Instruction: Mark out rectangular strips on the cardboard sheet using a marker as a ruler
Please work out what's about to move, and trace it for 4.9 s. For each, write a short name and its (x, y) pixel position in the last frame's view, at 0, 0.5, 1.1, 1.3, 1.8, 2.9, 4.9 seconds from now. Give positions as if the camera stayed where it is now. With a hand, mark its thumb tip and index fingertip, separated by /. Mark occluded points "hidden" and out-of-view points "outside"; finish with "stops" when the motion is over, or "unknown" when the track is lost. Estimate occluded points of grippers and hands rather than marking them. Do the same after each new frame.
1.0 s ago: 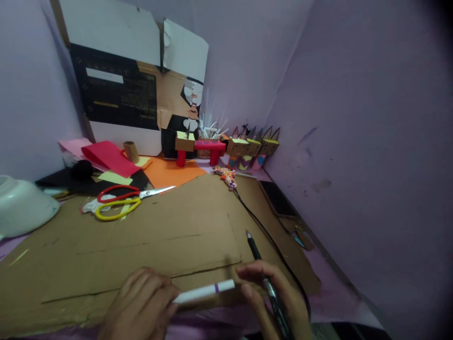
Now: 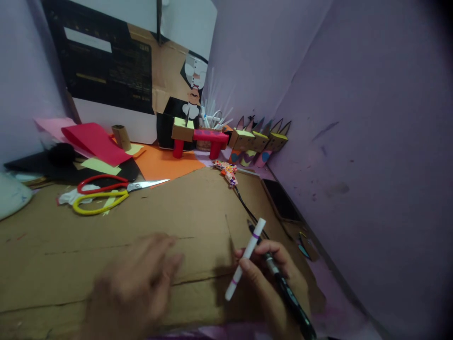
white marker with purple bands: (245, 259) (227, 236) (220, 257) (222, 249) (184, 242) (173, 275) (158, 283)
black pen: (280, 280) (249, 240) (249, 267) (246, 265) (239, 224) (226, 255) hidden
rectangular cardboard piece: (138, 250) (145, 244) (192, 196) (193, 195) (189, 197) (172, 215) (172, 215)
left hand: (176, 253)/(179, 236) (166, 227)/(160, 219) (211, 203)/(207, 212) (211, 274)/(225, 249) (175, 250)/(185, 241) (151, 287)/(168, 277) (133, 292)/(152, 283)
right hand: (243, 252)/(254, 252) (221, 232)/(230, 232) (216, 254)/(231, 245) (212, 255)/(226, 246) (239, 229)/(230, 216) (203, 256)/(207, 256) unknown

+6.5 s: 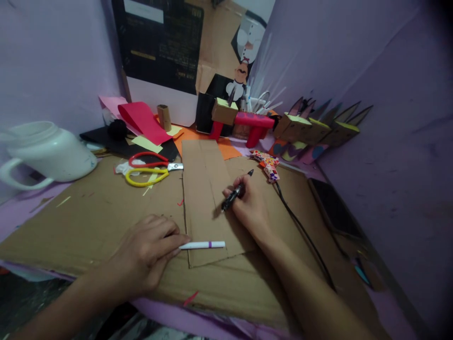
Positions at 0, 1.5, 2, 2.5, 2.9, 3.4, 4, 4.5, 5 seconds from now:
white marker with purple bands: (195, 246) (207, 242) stops
black pen: (237, 192) hidden (327, 268) (266, 253) (262, 251) (282, 246) (263, 254) (262, 255) (260, 252)
rectangular cardboard piece: (214, 195) (234, 197) stops
left hand: (175, 244)/(192, 243) (189, 238)/(201, 242) (194, 238)/(203, 242) (194, 236)/(206, 239) (201, 238)/(204, 242) (200, 237)/(208, 243) (203, 237)/(209, 244) (201, 237)/(206, 245) (199, 238)/(204, 244)
right hand: (227, 192)/(234, 188) (284, 206)/(271, 208) (273, 242)/(286, 240) (239, 246)/(249, 241) (238, 244)/(245, 245) (252, 233)/(263, 230) (237, 245)/(245, 244) stops

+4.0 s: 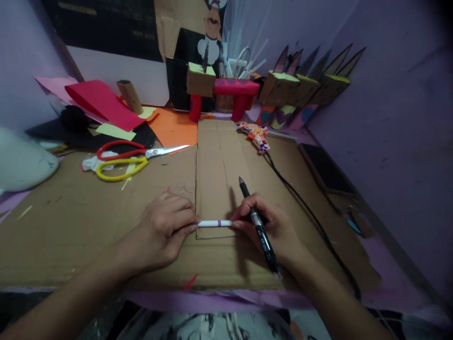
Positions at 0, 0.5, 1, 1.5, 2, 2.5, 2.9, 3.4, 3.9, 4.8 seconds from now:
black pen: (259, 227) (257, 227) (255, 226) (257, 226) (257, 227) (256, 226) (256, 225) (272, 214) (261, 222) (257, 223)
right hand: (231, 223)/(239, 221) (231, 223)/(239, 222) (230, 224)/(239, 221) (230, 225)/(240, 220) (230, 223)/(240, 221) (231, 223)/(240, 222) (229, 223)/(238, 221) (244, 204)/(251, 203) (232, 221)/(242, 213) (232, 222)/(240, 217)

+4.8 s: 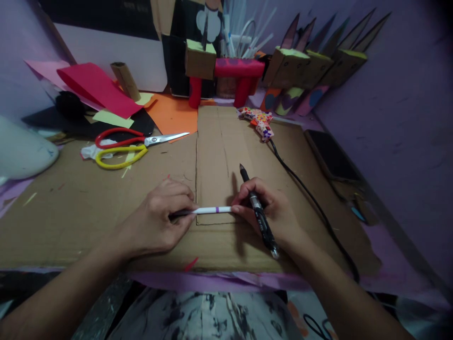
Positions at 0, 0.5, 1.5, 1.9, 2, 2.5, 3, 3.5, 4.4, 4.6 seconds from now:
white marker with purple bands: (202, 211) (201, 209) (239, 205) stops
black pen: (258, 210) (295, 205) (296, 213) (294, 214) (294, 214) (294, 214) (310, 212) (302, 213) (291, 210) (308, 208)
left hand: (193, 212)/(198, 215) (190, 211)/(198, 213) (233, 204)/(235, 211) (232, 205)/(236, 211) (231, 205)/(235, 212) (229, 205)/(234, 212) (226, 205)/(229, 214) (227, 204)/(232, 212) stops
right hand: (232, 208)/(240, 204) (262, 194)/(274, 192) (270, 206)/(276, 201) (265, 206)/(274, 204) (265, 206)/(274, 204) (265, 205)/(275, 204) (279, 197)/(288, 197) (272, 201)/(281, 199) (264, 203)/(274, 202) (279, 194)/(287, 196)

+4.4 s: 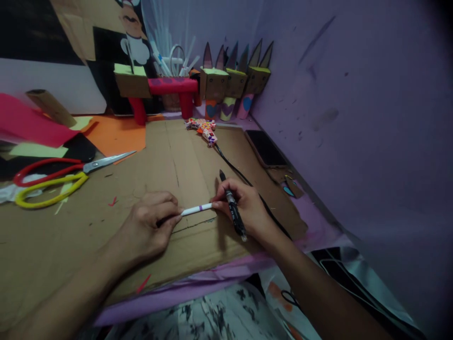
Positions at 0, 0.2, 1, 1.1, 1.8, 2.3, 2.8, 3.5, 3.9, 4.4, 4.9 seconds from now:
white marker with purple bands: (189, 211) (189, 211) (183, 213) (184, 214) (179, 216) (184, 214) stops
black pen: (233, 205) (242, 199) (220, 218) (219, 218) (222, 219) (232, 219) (226, 222) (226, 221) (227, 216) (227, 223) (237, 217)
left hand: (179, 212)/(183, 218) (179, 212)/(182, 220) (180, 213)/(181, 222) (179, 214)/(182, 222) (172, 214)/(172, 226) (171, 216)/(170, 227) stops
right hand: (211, 204)/(218, 201) (219, 193)/(226, 193) (200, 210)/(191, 209) (200, 208)/(190, 212) (200, 208)/(194, 201) (199, 223)/(194, 221) (194, 223)/(188, 222) (193, 224)/(189, 224) (195, 220)/(195, 226) (195, 225)/(189, 223) (208, 214)/(203, 217)

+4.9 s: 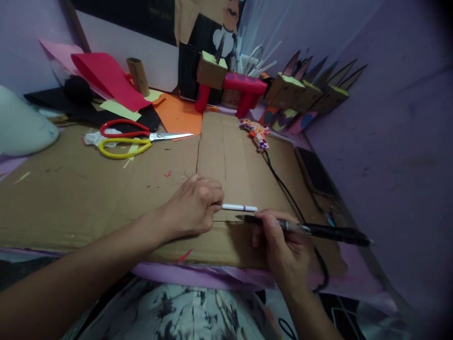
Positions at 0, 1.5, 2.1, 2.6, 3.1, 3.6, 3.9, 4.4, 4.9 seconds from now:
white marker with purple bands: (231, 207) (233, 205) (200, 204) stops
black pen: (303, 230) (283, 221) (259, 219) (259, 219) (253, 221) (252, 222) (259, 218) (253, 220) (272, 211)
left hand: (217, 205)/(213, 214) (220, 203)/(220, 207) (189, 200)/(188, 206) (190, 202)/(190, 208) (190, 204)/(186, 212) stops
right hand: (265, 215)/(258, 216) (260, 209)/(263, 204) (234, 207)/(237, 201) (231, 206)/(237, 199) (228, 209)/(232, 205) (230, 208)/(232, 207) (233, 206)/(237, 201) (230, 208)/(233, 204) (244, 197)/(251, 192)

